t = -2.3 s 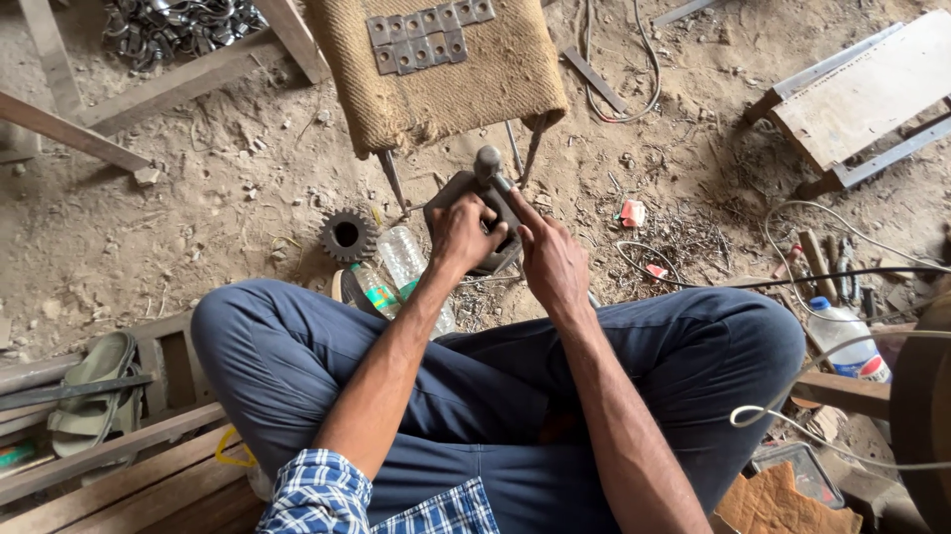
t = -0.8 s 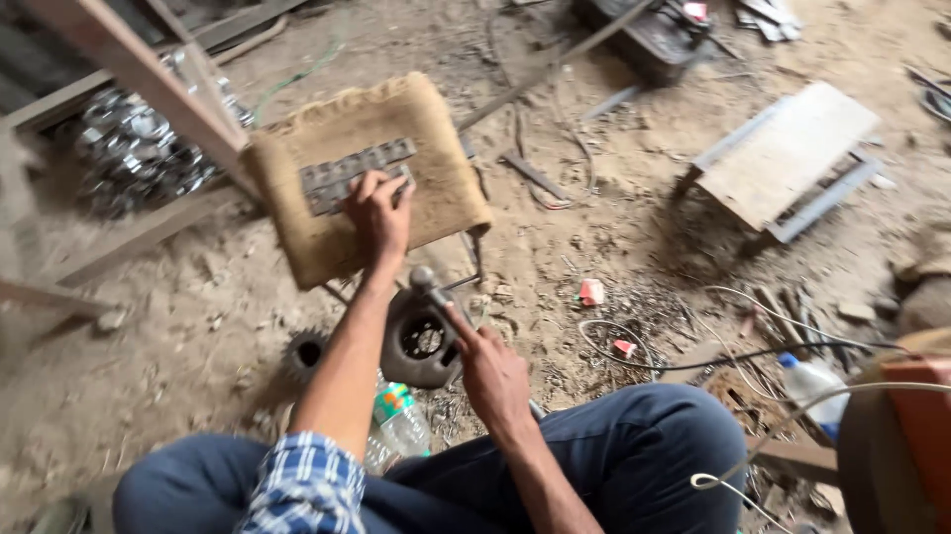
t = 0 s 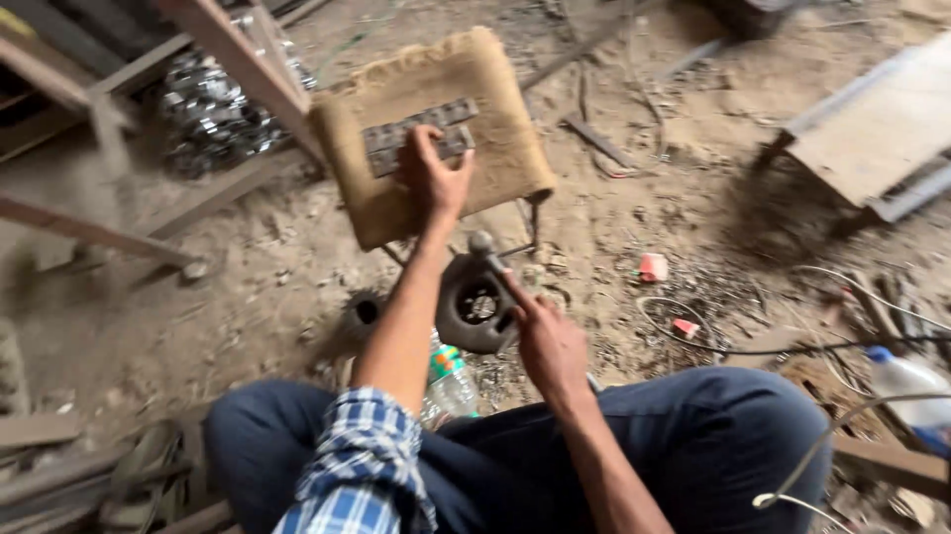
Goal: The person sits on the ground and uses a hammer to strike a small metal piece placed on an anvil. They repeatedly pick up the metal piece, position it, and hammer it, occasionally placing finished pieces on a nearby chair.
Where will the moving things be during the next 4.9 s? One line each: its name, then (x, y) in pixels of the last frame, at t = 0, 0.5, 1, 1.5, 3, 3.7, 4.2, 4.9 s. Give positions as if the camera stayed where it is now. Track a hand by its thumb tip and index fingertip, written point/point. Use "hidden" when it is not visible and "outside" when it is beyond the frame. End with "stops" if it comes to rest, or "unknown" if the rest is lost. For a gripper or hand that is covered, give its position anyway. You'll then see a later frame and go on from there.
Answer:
ball-peen hammer: (499, 268) (499, 269) (500, 270) (499, 266) (508, 304) (538, 302) stops
left hand: (470, 152)/(439, 138) (468, 143)/(435, 132) (457, 147)/(439, 131) (420, 250)/(427, 259) (431, 268)/(453, 272) (422, 245)/(441, 246) (418, 238)/(437, 239) (414, 241)/(422, 249)
right hand: (518, 314)/(507, 271) (517, 311)/(512, 266) (517, 310)/(512, 265) (523, 300)/(518, 263) (524, 304)/(530, 271) outside outside outside

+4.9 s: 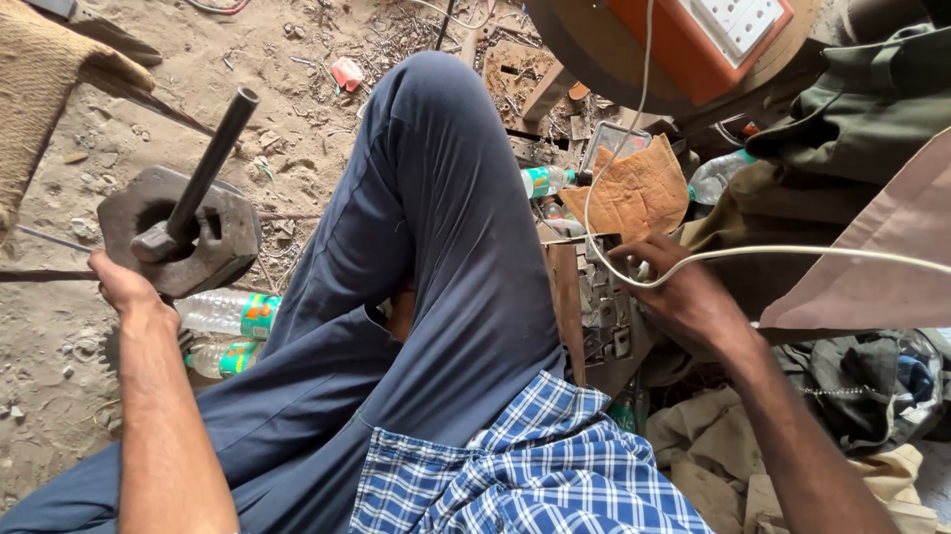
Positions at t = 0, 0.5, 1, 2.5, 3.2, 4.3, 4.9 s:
ball-peen hammer: (202, 178) (202, 178) (202, 178) (202, 178) (213, 172) (234, 205) (234, 205)
small metal hinge piece with a hole: hidden hidden (601, 292) (211, 240) (190, 233) (174, 241) (166, 245)
left hand: (90, 246)/(123, 248) (96, 250)/(125, 250) (100, 252)/(120, 269) (131, 234)/(190, 223) (214, 233)/(204, 225) (196, 241)/(174, 227) (193, 234)/(174, 223)
right hand: (619, 291)/(610, 261) (603, 325)/(579, 269) (602, 321)/(580, 274) (236, 258)/(192, 222) (264, 265)/(194, 227) (292, 215)/(243, 180) (292, 223)/(244, 182)

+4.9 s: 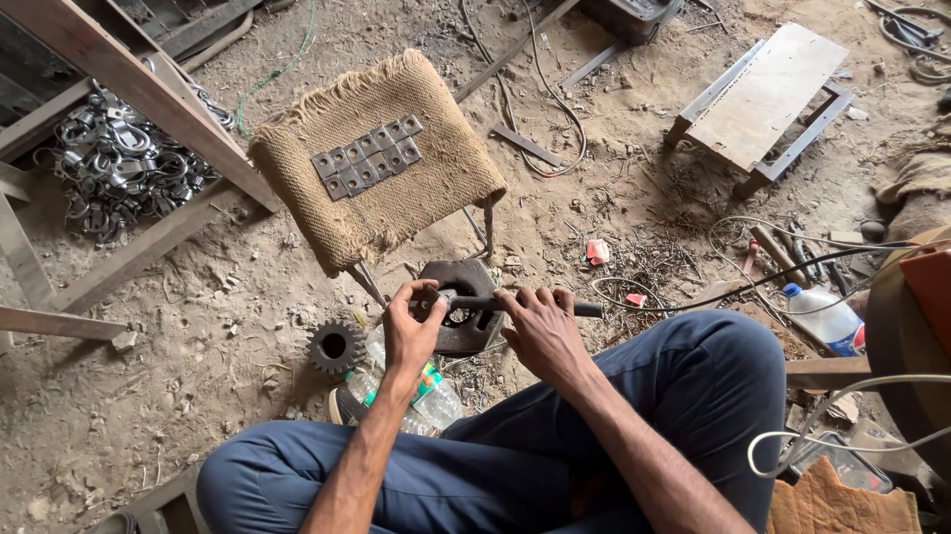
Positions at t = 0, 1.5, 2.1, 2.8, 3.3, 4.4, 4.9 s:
ball-peen hammer: (490, 304) (489, 303) (489, 303) (483, 281) (459, 292) (462, 268) (448, 298)
small metal hinge piece with a hole: (423, 297) (429, 294) (411, 297) (426, 289) (427, 288) (438, 282) hidden
left hand: (444, 301)/(438, 287) (445, 300)/(441, 282) (422, 304)/(421, 280) (421, 292)/(413, 284) (419, 290)/(420, 285) (396, 286)/(402, 271) (410, 295)/(411, 275)
right hand: (506, 334)/(499, 288) (505, 331)/(501, 288) (514, 314)/(520, 294) (515, 298)/(513, 277) (513, 311)/(485, 286) (517, 295)/(499, 271) (506, 320)/(467, 295)

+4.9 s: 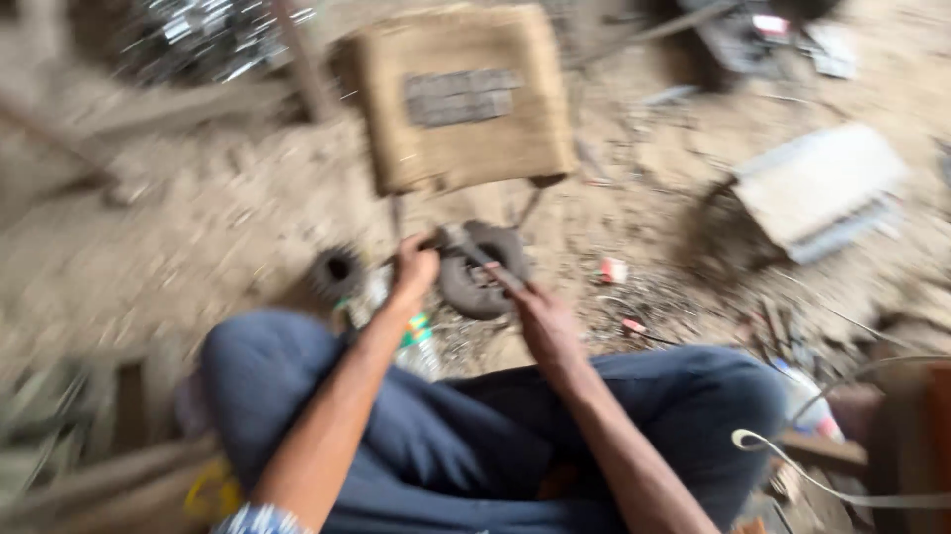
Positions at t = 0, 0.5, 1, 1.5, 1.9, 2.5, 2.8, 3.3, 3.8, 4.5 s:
ball-peen hammer: (481, 258) (470, 259) (472, 259) (497, 236) (489, 251) (488, 251) (497, 241) (488, 248) (489, 251) (507, 245)
left hand: (431, 246)/(438, 228) (404, 258)/(423, 243) (402, 250)/(421, 240) (427, 237)/(439, 232) (445, 244)/(441, 231) (451, 241)/(448, 223) (440, 245)/(442, 229) (430, 248)/(436, 228) (435, 248)/(437, 231) (448, 245)/(439, 231)
right hand: (521, 300)/(495, 264) (507, 302)/(486, 263) (518, 309)/(486, 261) (527, 294)/(517, 253) (525, 293)/(506, 258) (527, 291)/(506, 258) (530, 285)/(518, 251) (520, 291)/(504, 254) (521, 295)/(504, 259) (532, 295)/(524, 258)

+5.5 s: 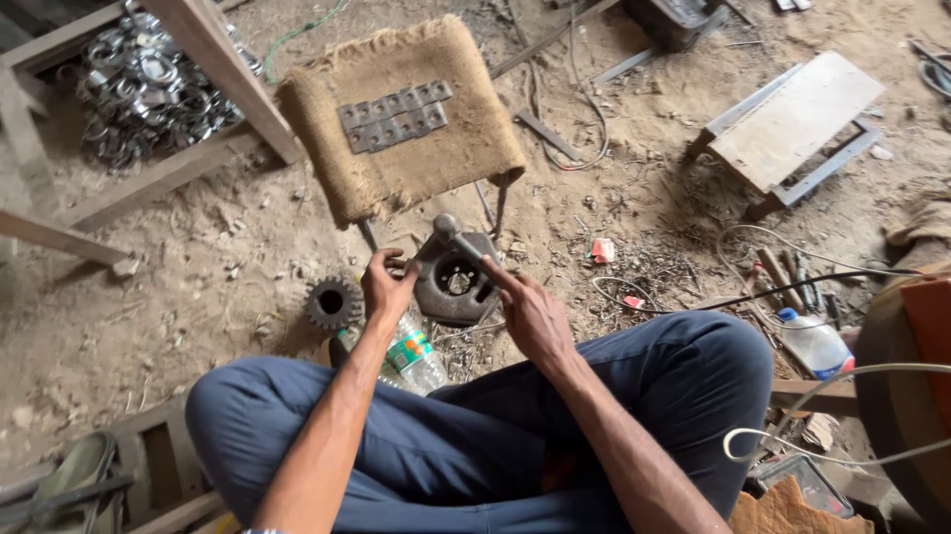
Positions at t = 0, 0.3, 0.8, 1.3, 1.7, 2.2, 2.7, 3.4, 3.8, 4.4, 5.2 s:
ball-peen hammer: (471, 252) (480, 243) (456, 264) (452, 261) (445, 265) (455, 262) (458, 263) (451, 268) (452, 267) (446, 272) (481, 246)
left hand: (418, 263)/(406, 255) (410, 253)/(418, 247) (409, 259)/(408, 245) (396, 267)/(408, 260) (382, 278)/(399, 263) (403, 264)/(420, 255) (415, 253)/(429, 250) (376, 232)/(424, 244) (369, 234)/(408, 236) (375, 237)/(421, 246) (415, 251)/(427, 249)
right hand: (501, 293)/(488, 258) (508, 290)/(495, 253) (502, 296)/(474, 265) (501, 305)/(465, 265) (503, 312)/(462, 269) (502, 301)/(472, 266) (505, 298)/(477, 266) (498, 299)/(471, 268) (497, 298)/(472, 269) (494, 303)/(467, 274) (509, 283)/(504, 248)

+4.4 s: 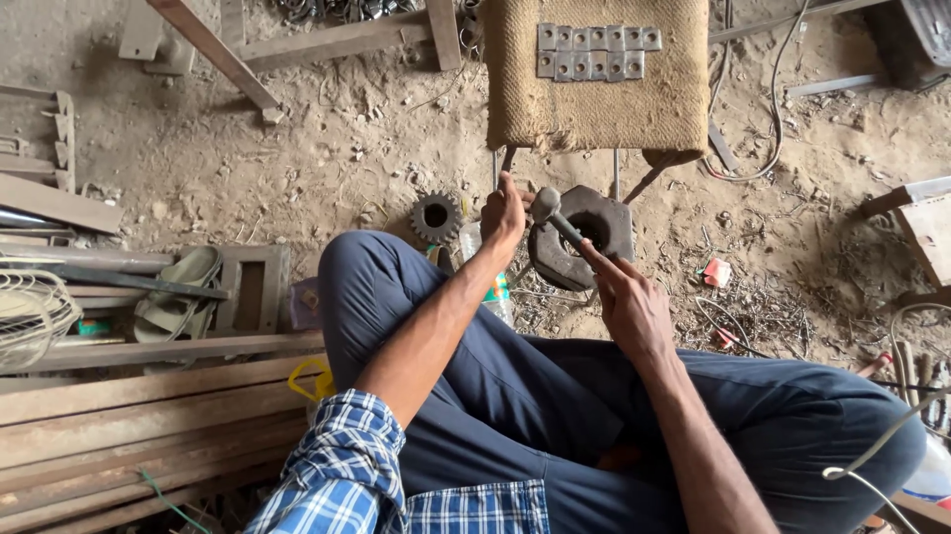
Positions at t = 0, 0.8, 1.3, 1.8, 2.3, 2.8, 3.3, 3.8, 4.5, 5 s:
ball-peen hammer: (566, 230) (611, 218) (612, 218) (606, 223) (598, 220) (590, 221) (594, 215) (586, 219) (576, 225) (567, 226)
left hand: (505, 169)/(541, 196) (536, 198)/(548, 201) (550, 212)/(550, 190) (553, 219)/(529, 189) (543, 228)/(527, 195) (560, 220)/(534, 190) (534, 178)/(531, 181) (530, 169)/(528, 171) (512, 193)/(529, 205) (503, 189)/(520, 202)
right hand: (599, 278)/(587, 240) (623, 265)/(632, 229) (624, 267)/(631, 231) (614, 273)/(618, 237) (607, 265)/(615, 227) (614, 277)/(612, 229) (619, 266)/(612, 225) (613, 269)/(603, 227) (602, 276)/(592, 235) (593, 274)/(585, 235)

